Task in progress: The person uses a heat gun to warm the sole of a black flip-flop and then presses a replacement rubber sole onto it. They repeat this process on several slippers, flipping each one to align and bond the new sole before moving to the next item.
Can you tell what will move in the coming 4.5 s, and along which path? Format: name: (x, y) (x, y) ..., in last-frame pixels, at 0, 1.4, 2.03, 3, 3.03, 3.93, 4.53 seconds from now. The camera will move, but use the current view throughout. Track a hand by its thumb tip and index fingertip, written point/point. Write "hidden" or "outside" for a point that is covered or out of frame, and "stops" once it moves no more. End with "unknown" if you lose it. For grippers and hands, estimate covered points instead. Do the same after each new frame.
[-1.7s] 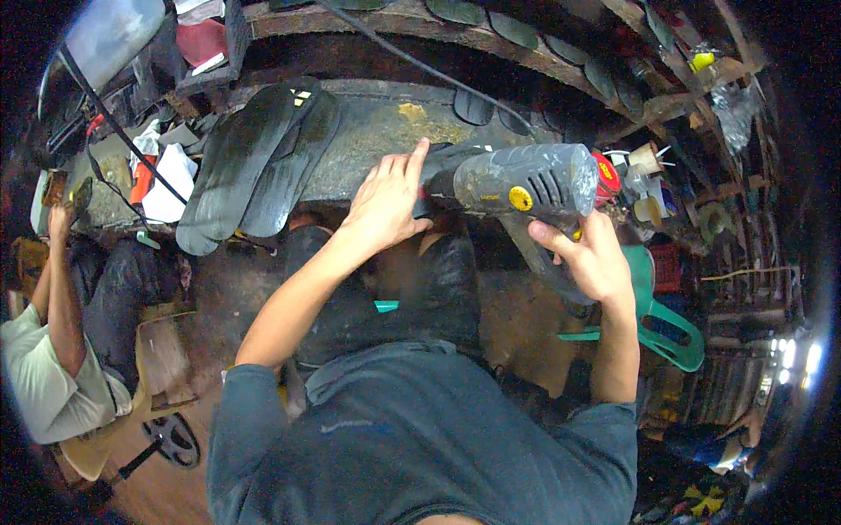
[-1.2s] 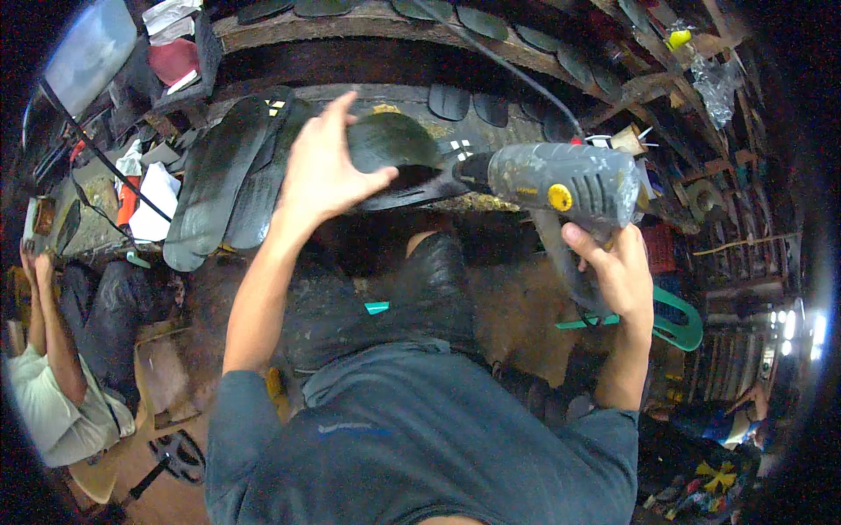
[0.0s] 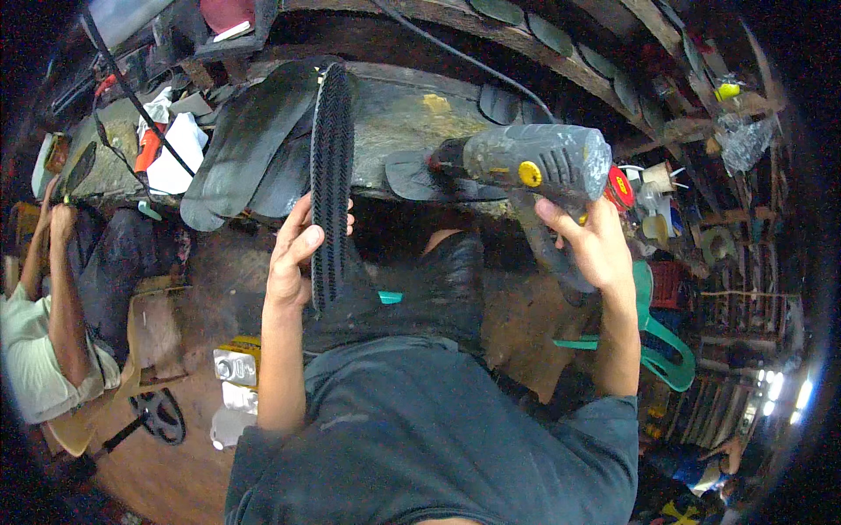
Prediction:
grey heat gun: (532, 160) (552, 170) (592, 214) (607, 211) (610, 212) (636, 238) (622, 230)
black rubber sole: (331, 184) (370, 148) (479, 169) (248, 118) stops
black rubber sole: (497, 104) (497, 104) (497, 104) (497, 104) (497, 104) (435, 91) (499, 146)
black flip-flop with striped strap: hidden hidden hidden hidden hidden (452, 110) (501, 174)
left hand: (319, 231)/(330, 189) (365, 199)/(359, 148) (445, 208)/(465, 130) (227, 112)/(201, 99) (220, 112)/(200, 97) (439, 63)/(427, 63) (453, 148)/(460, 119)
right hand: (540, 208)/(549, 185) (562, 219)/(568, 208) (593, 263)/(602, 256) (608, 264)/(614, 258) (611, 265)/(617, 259) (623, 283)/(640, 271) (613, 276)/(622, 265)

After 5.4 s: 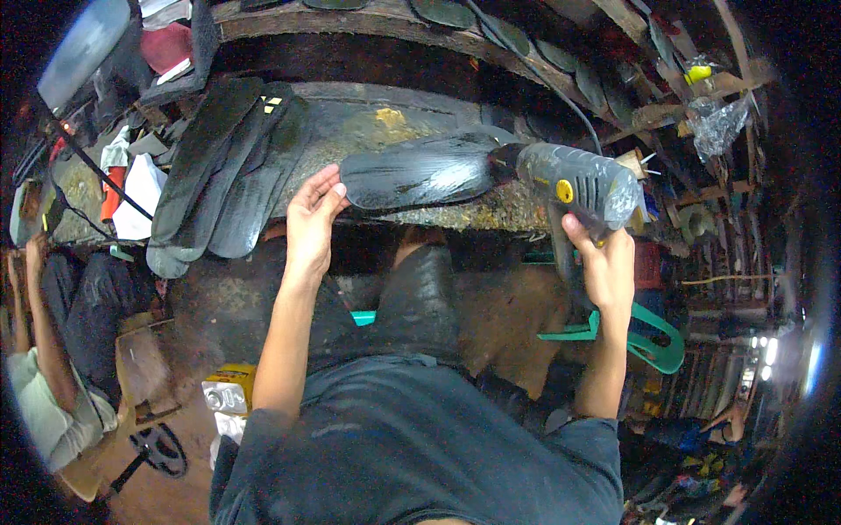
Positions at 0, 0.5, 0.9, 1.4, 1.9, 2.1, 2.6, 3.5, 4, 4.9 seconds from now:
grey heat gun: (576, 181) (538, 153) (483, 166) (484, 194) (531, 213) (558, 203) (521, 195) (594, 204) (584, 185) (544, 148)
black rubber sole: (420, 175) (408, 178) (372, 193) (411, 179) (411, 179) (411, 179) (411, 179) (428, 148) (340, 160) (254, 193)
left hand: (343, 186)/(336, 168) (330, 193)/(343, 178) (313, 194)/(328, 183) (302, 198)/(319, 188) (309, 191)/(325, 181) (310, 190)/(322, 179) (328, 204)/(322, 186) (401, 186)/(387, 107) (331, 213)/(287, 161) (280, 257)/(248, 194)
right hand: (568, 219)/(582, 217) (540, 193)/(546, 200) (497, 210)/(502, 210) (498, 252)/(505, 221) (536, 263)/(547, 245) (557, 250)/(569, 231) (527, 246)/(538, 225) (591, 254)/(599, 245) (579, 225)/(594, 218) (549, 187)/(559, 185)

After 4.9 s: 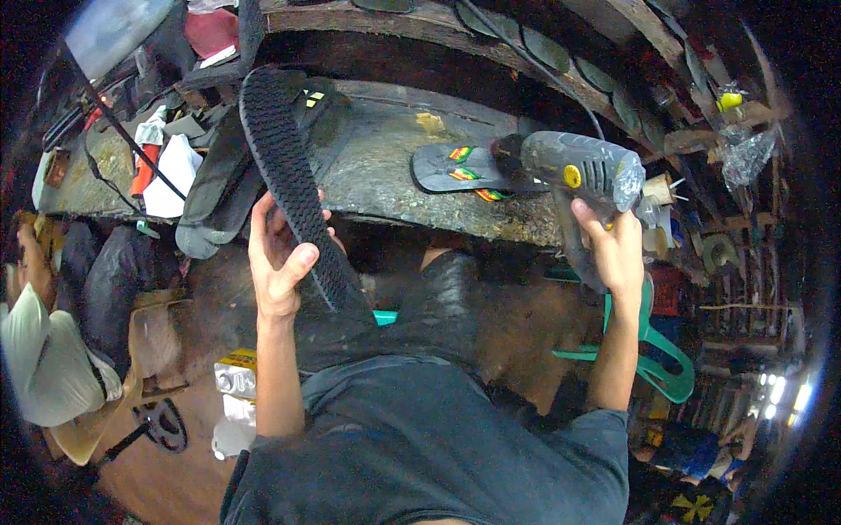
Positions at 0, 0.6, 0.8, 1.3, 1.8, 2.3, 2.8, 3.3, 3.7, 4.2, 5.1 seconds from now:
grey heat gun: (578, 165) (520, 172) (539, 188) (609, 193) (616, 196) (640, 225) (646, 217) (624, 225) (615, 263) (630, 274) (610, 251)
black rubber sole: (292, 184) (301, 185) (313, 178) (339, 177) (386, 147) (495, 156) (492, 160) (338, 133) (326, 146) stops
black flip-flop with striped strap: (473, 168) (473, 168) (473, 168) (473, 168) (473, 168) (473, 168) (505, 195) (374, 143) stops
black rubber sole: hidden hidden hidden hidden hidden hidden hidden hidden (538, 136) (510, 131) (484, 199)
left hand: (314, 248)/(285, 184) (326, 260)/(292, 188) (336, 255)/(303, 183) (355, 257)/(315, 184) (401, 228)/(343, 149) (475, 195)/(469, 110) (464, 194)/(455, 123) (351, 187)/(294, 123) (499, 131)/(487, 105) (515, 82)/(502, 66) (429, 197)/(412, 175)
right hand: (580, 204)/(589, 203) (525, 219)/(538, 203) (543, 237)/(557, 218) (602, 241)/(617, 227) (612, 254)/(621, 230) (629, 283)/(640, 262) (626, 267)/(639, 252) (606, 276)/(621, 263) (604, 316)/(631, 292) (618, 324)/(646, 301) (598, 300)/(610, 283)

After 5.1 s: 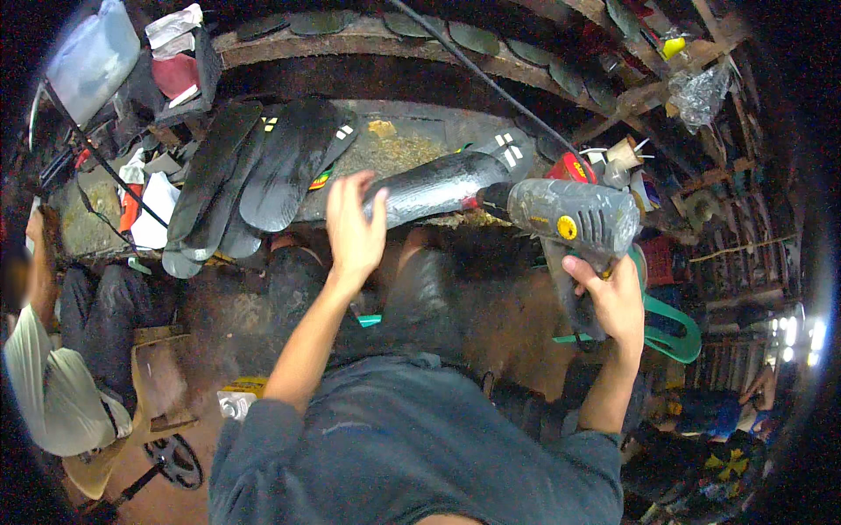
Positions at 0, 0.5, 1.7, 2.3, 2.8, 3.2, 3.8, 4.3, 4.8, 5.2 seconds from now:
grey heat gun: (570, 214) (583, 209) (513, 194) (499, 237) (567, 227) (547, 202) (594, 203) (575, 172) (563, 142) (547, 145)
black rubber sole: (436, 188) (434, 195) (408, 210) (431, 195) (431, 195) (437, 190) (404, 156) (375, 168) (339, 221) (314, 207)
black flip-flop with striped strap: (499, 155) (456, 165) stops
left hand: (387, 196)/(369, 178) (362, 227)/(355, 223) (355, 228)/(373, 221) (337, 224)/(355, 217) (342, 222)/(344, 213) (427, 231)/(392, 157) (407, 184)/(353, 124) (366, 219)/(320, 174) (330, 257)/(320, 207) (324, 269)/(300, 202)
right hand: (566, 263)/(578, 246) (576, 254)/(592, 237) (520, 249)/(529, 228) (510, 293)/(518, 259) (561, 271)/(576, 257) (543, 251)/(558, 232) (589, 249)/(601, 240) (571, 215)/(589, 203) (555, 172)/(577, 166) (545, 185)/(559, 187)

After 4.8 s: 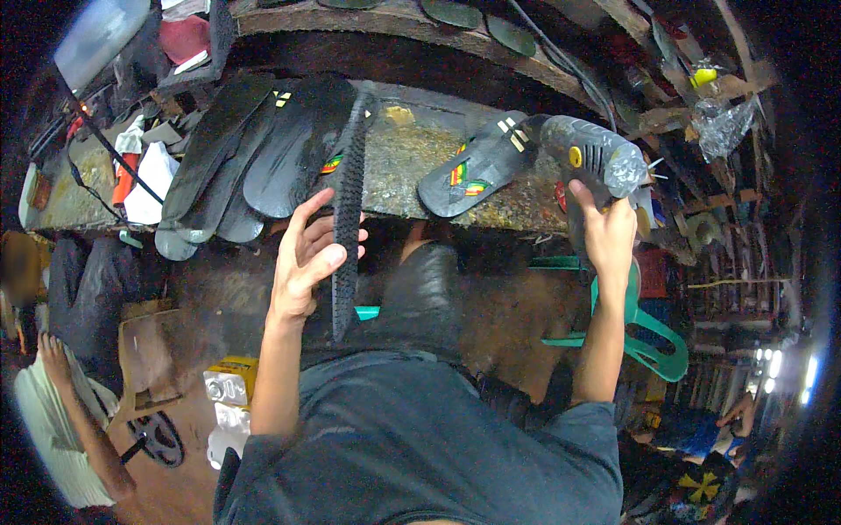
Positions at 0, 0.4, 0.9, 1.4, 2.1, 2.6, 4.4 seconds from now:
grey heat gun: (587, 154) (571, 154) (533, 194) (563, 203) (655, 201) (643, 233) (612, 256)
black rubber sole: (350, 210) (324, 194) (345, 201) (379, 197) (497, 125) (507, 146) (284, 126)
left hand: (340, 250)/(330, 193) (335, 264)/(310, 186) (358, 269)/(320, 185) (387, 265)/(347, 187) (496, 182)/(444, 109) (494, 193)/(474, 119) (490, 100)/(464, 77)
right hand: (576, 183)/(597, 180) (565, 195)/(577, 198) (536, 244)/(548, 224) (560, 257)/(576, 234) (639, 244)/(641, 238) (632, 280)/(634, 280) (598, 299)/(616, 290)

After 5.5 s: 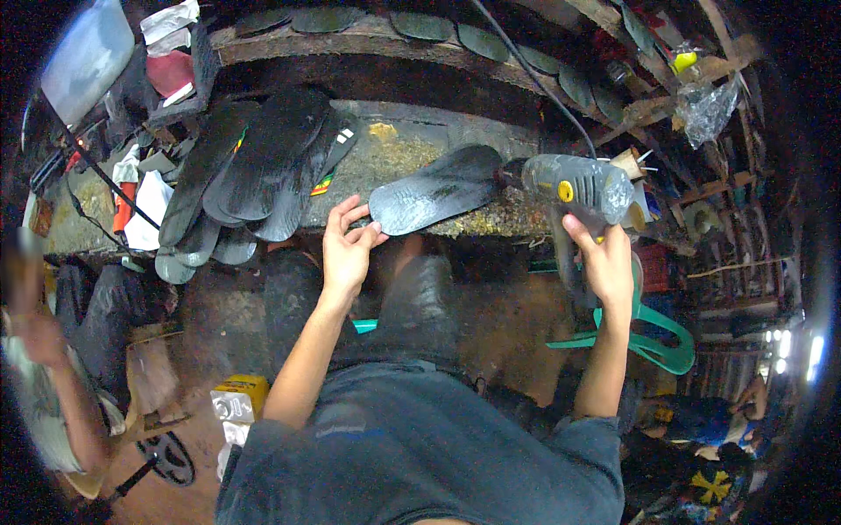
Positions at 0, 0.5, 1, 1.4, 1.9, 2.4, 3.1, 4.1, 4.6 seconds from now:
grey heat gun: (574, 185) (552, 162) (514, 174) (496, 189) (547, 209) (548, 189) (575, 194) (515, 177) (515, 198)
black rubber sole: (436, 190) (434, 192) (415, 202) (408, 203) (438, 190) (453, 180) (375, 164) (344, 202) (353, 209)
left hand: (376, 225)/(356, 198) (357, 219)/(353, 205) (334, 216)/(352, 209) (331, 221)/(348, 213) (346, 224)/(345, 217) (443, 217)/(437, 140) (375, 199)/(337, 156) (343, 265)/(320, 201) (353, 262)/(328, 205)
right hand: (567, 219)/(585, 218) (551, 196)/(562, 198) (523, 218)/(528, 206) (510, 243)/(516, 212) (551, 257)/(561, 241) (549, 234)/(564, 229) (573, 234)/(588, 226) (525, 223)/(530, 205) (528, 248)/(534, 223)

